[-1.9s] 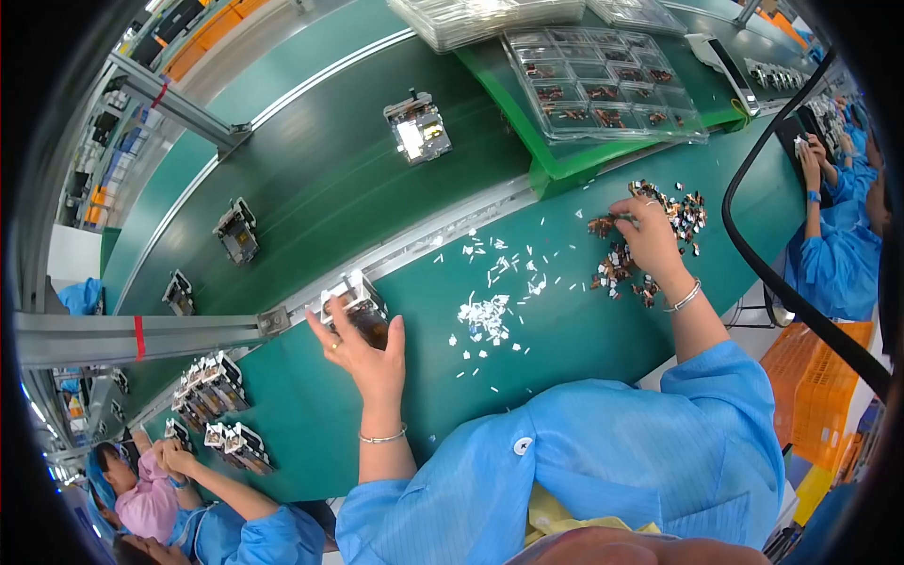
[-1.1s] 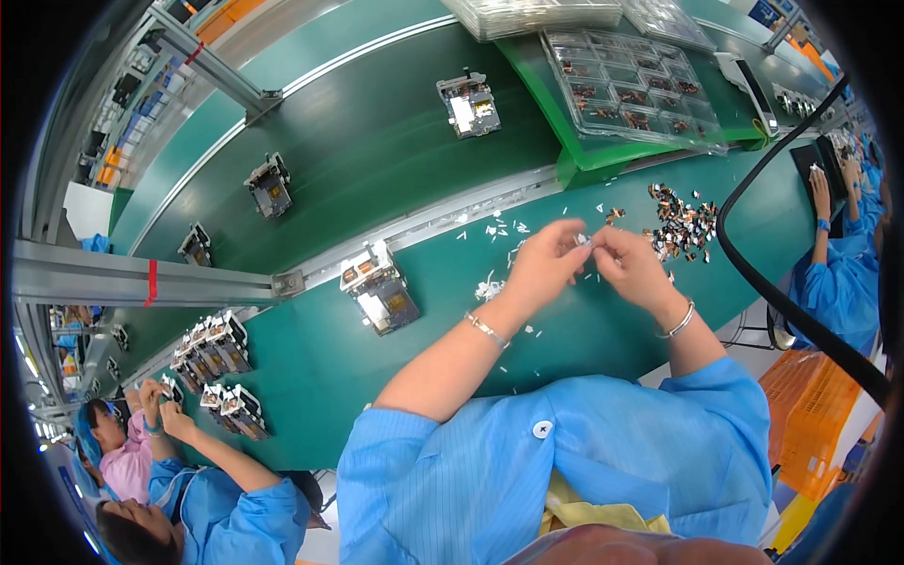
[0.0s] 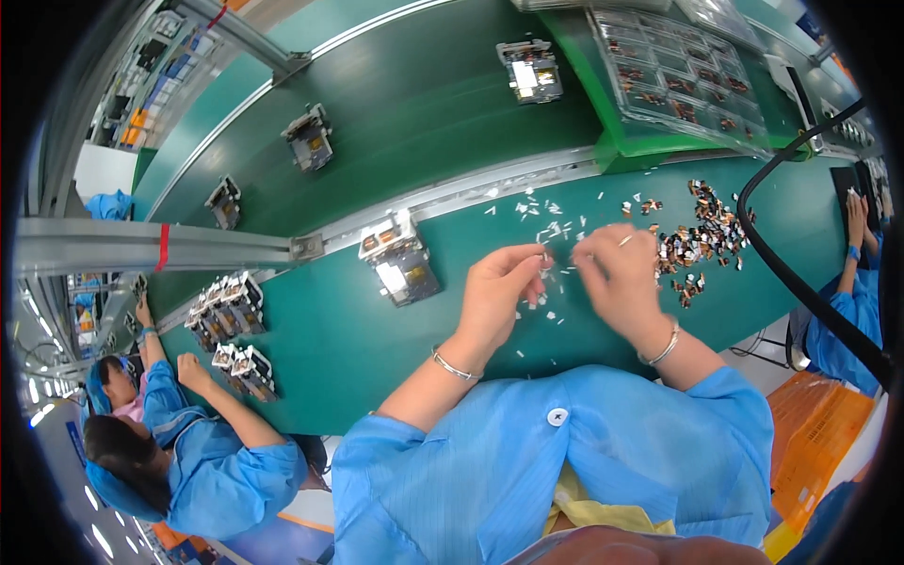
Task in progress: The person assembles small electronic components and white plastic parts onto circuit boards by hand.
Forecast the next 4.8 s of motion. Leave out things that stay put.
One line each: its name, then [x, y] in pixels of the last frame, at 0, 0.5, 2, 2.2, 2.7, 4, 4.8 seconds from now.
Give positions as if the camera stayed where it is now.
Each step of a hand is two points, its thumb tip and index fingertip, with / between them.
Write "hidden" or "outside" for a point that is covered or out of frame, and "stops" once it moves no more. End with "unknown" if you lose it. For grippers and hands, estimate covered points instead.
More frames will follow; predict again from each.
metal and white plastic module: [398, 258] [398, 258] [461, 246] [461, 246] [468, 245] [493, 91] [540, 83]
pair of metal and white plastic modules: [240, 302] [240, 302] [240, 302] [240, 302] [240, 302] [240, 302] [282, 313]
small copper flex component: [545, 258] [503, 277] [466, 239] [462, 239] hidden hidden hidden
left hand: [536, 259]/[545, 252] [494, 281]/[501, 275] [474, 267]/[438, 224] [469, 259]/[441, 223] [464, 250]/[448, 221] [321, 248]/[287, 233] [324, 322]/[286, 294]
right hand: [580, 262]/[579, 253] [515, 276]/[516, 278] [481, 245]/[475, 240] [476, 245]/[473, 239] [481, 246]/[470, 221] [512, 156]/[492, 144] [465, 323]/[458, 318]

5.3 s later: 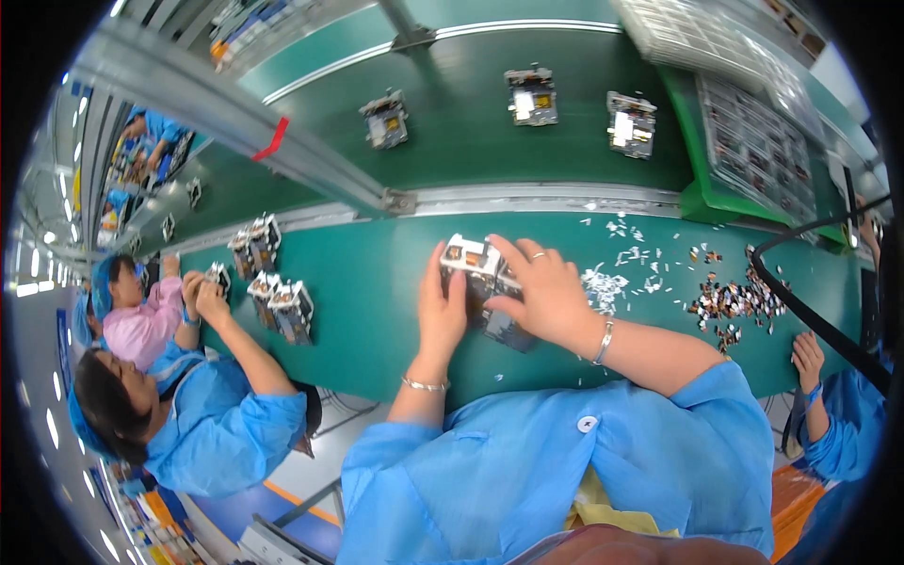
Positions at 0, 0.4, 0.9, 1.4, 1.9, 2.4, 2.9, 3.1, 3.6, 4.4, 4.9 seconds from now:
metal and white plastic module: [531, 96] [531, 96] [531, 96] [542, 103] [523, 225] [521, 233] stops
pair of metal and white plastic modules: [487, 290] [578, 287] [824, 324] [822, 303] stops
small copper flex component: hidden hidden hidden hidden [710, 260] [638, 294] [596, 286] [603, 285] [598, 296] [530, 239] [525, 228]
left hand: [459, 272]/[445, 245] [481, 263]/[476, 232] [531, 127]/[495, 99] [557, 126]/[532, 85] [536, 258]/[502, 204] [626, 293]/[630, 312] [585, 291]/[591, 282] [585, 298]/[597, 285] [589, 305]/[592, 296] [514, 251]/[498, 198] [520, 242]/[506, 206]
right hand: [498, 301]/[504, 238] [580, 292]/[590, 240] [839, 320]/[832, 320] [834, 288]/[846, 290] [718, 266]/[724, 254] [646, 299]/[651, 293] [597, 292]/[598, 299] [600, 292]/[603, 299] [599, 300]/[604, 303] [539, 244]/[540, 235] [536, 233]/[534, 226]

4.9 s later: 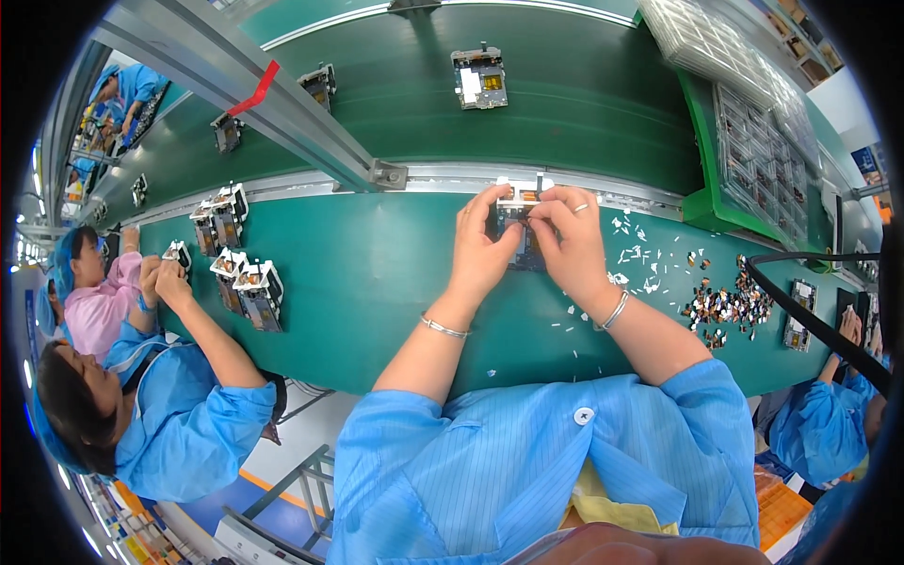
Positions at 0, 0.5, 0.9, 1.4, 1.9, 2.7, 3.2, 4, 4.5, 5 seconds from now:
metal and white plastic module: [520, 223] [525, 223] [548, 216] [645, 104] [678, 129] stops
metal and white plastic module: [480, 78] [480, 78] [480, 78] [517, 66] [528, 177] [504, 213] [504, 213] [508, 213] [496, 210] [494, 212]
small copper flex component: hidden hidden hidden hidden [686, 260] [586, 275] [589, 274] [540, 238] [500, 210] [498, 209]
left hand: [518, 231]/[505, 191] [515, 223]/[505, 190] [511, 221]/[499, 180] [530, 91]/[491, 47] [530, 216]/[508, 160] [572, 278]/[578, 268] [577, 285]/[584, 276] [495, 236]/[487, 194] [493, 230]/[475, 176] [494, 220]/[482, 188]
right hand: [538, 223]/[538, 216] [532, 225]/[539, 199] [546, 218]/[550, 198] [617, 150]/[611, 142] [685, 269]/[692, 259] [586, 281]/[593, 283] [589, 283]/[592, 288] [548, 244]/[551, 232] [509, 213]/[511, 207] [512, 212]/[510, 205]

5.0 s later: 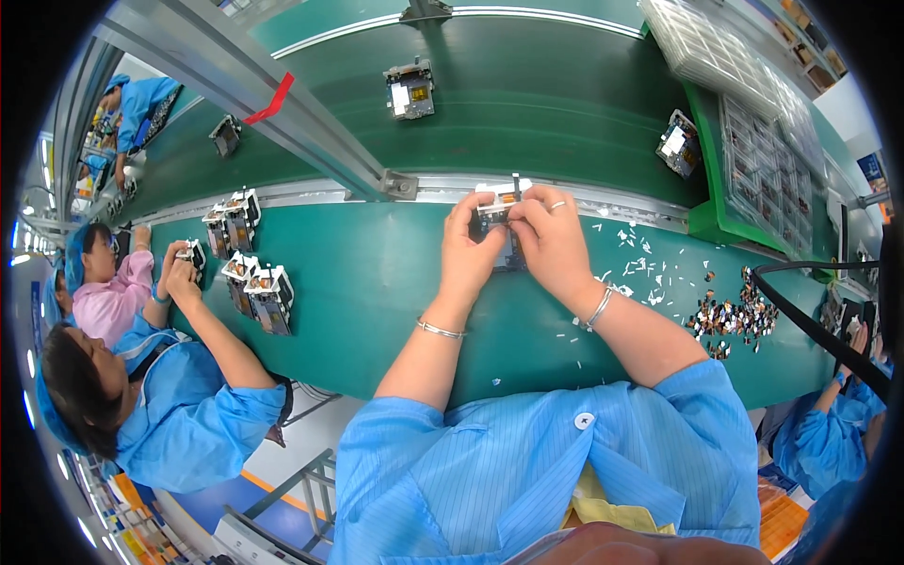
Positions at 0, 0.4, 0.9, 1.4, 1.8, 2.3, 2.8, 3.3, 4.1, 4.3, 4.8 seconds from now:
metal and white plastic module: [501, 223] [508, 223] [521, 223] [608, 105] [666, 135] stops
metal and white plastic module: [410, 89] [410, 89] [410, 89] [410, 89] [447, 79] [516, 215] [507, 234] [507, 234] [507, 233] [546, 244] [538, 249]
small copper flex component: hidden hidden hidden hidden hidden [694, 270] [583, 297] [579, 292] [572, 278] [558, 254] [547, 247]
left hand: [502, 231]/[491, 200] [504, 226]/[494, 198] [499, 235]/[485, 195] [500, 222]/[483, 186] [461, 106]/[409, 79] [514, 262]/[479, 206] [577, 311]/[574, 305] [568, 301]/[574, 297] [511, 253]/[485, 196] [549, 270]/[524, 210] [537, 265]/[522, 217]
right hand: [519, 223]/[518, 216] [515, 225]/[519, 198] [518, 227]/[521, 203] [597, 154]/[582, 135] [662, 280]/[664, 265] [695, 274]/[696, 271] [592, 296]/[585, 290] [583, 296]/[584, 296] [583, 283]/[586, 277] [568, 258]/[573, 253] [554, 254]/[555, 245]

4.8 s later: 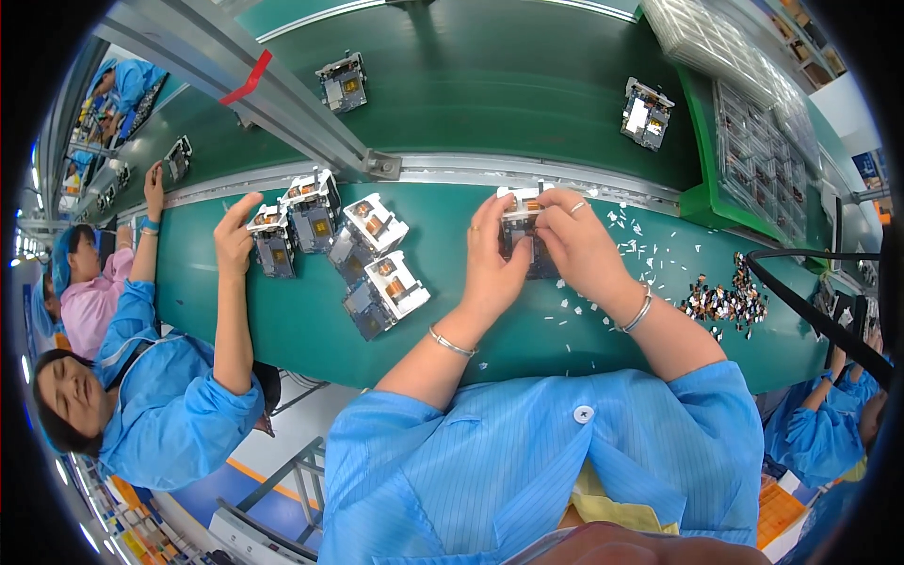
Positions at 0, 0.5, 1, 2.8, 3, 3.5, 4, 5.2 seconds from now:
metal and white plastic module: [525, 229] [528, 229] [531, 225] [681, 117] stops
metal and white plastic module: [342, 82] [342, 82] [342, 82] [342, 82] [342, 82] [342, 82] [342, 82] [527, 221]
small copper flex component: hidden hidden hidden [682, 248] [680, 241] [622, 277] [597, 282] [534, 228]
left hand: [524, 246]/[508, 197] [521, 235]/[514, 207] [523, 232]/[516, 208] [578, 292]/[591, 279] [591, 297]/[603, 292] [603, 284]/[612, 266] [582, 293]/[595, 282] [513, 249]/[505, 188]
right hand: [542, 234]/[543, 225] [543, 234]/[540, 221] [534, 232]/[539, 206] [685, 248]/[689, 249] [682, 242]/[685, 239] [629, 282]/[627, 280] [598, 284]/[597, 291] [543, 234]/[545, 227]

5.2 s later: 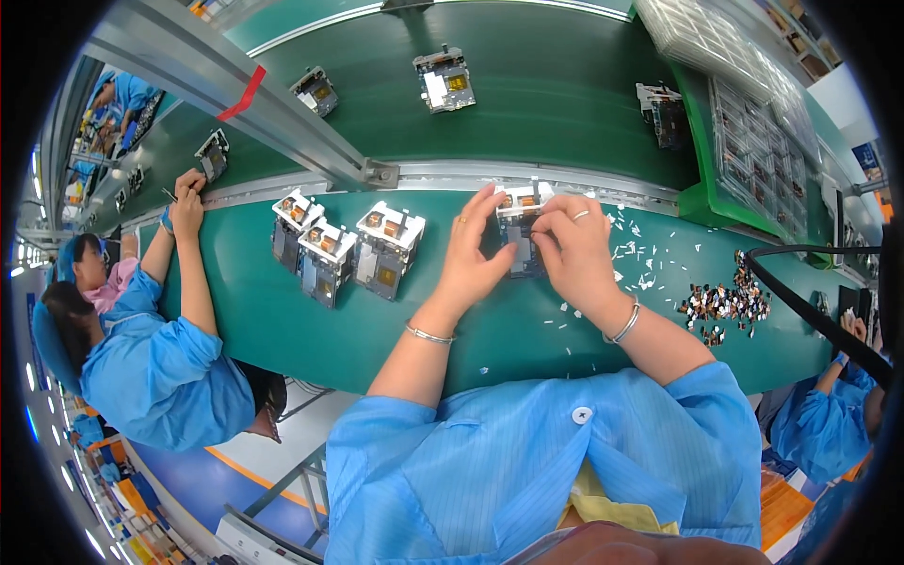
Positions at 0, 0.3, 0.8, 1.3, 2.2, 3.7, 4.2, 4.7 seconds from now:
metal and white plastic module: [523, 226] [520, 224] [519, 225] [522, 225] [594, 145] [669, 107] stops
metal and white plastic module: [444, 79] [444, 79] [444, 79] [444, 79] [444, 79] [527, 244] [520, 239] [520, 239]
small copper flex component: hidden hidden hidden hidden hidden hidden [694, 250] [586, 276]
left hand: [512, 253]/[502, 193] [513, 249]/[502, 196] [518, 235]/[505, 199] [516, 231]/[511, 206] [517, 238]/[486, 191] [517, 238]/[488, 198] [519, 242]/[487, 205] [575, 290]/[577, 282]
right hand: [541, 238]/[542, 231] [540, 230]/[539, 223] [537, 229]/[537, 222] [540, 239]/[525, 205] [603, 144]/[598, 121] [726, 256]/[733, 247] [703, 254]/[705, 249] [591, 283]/[594, 268]

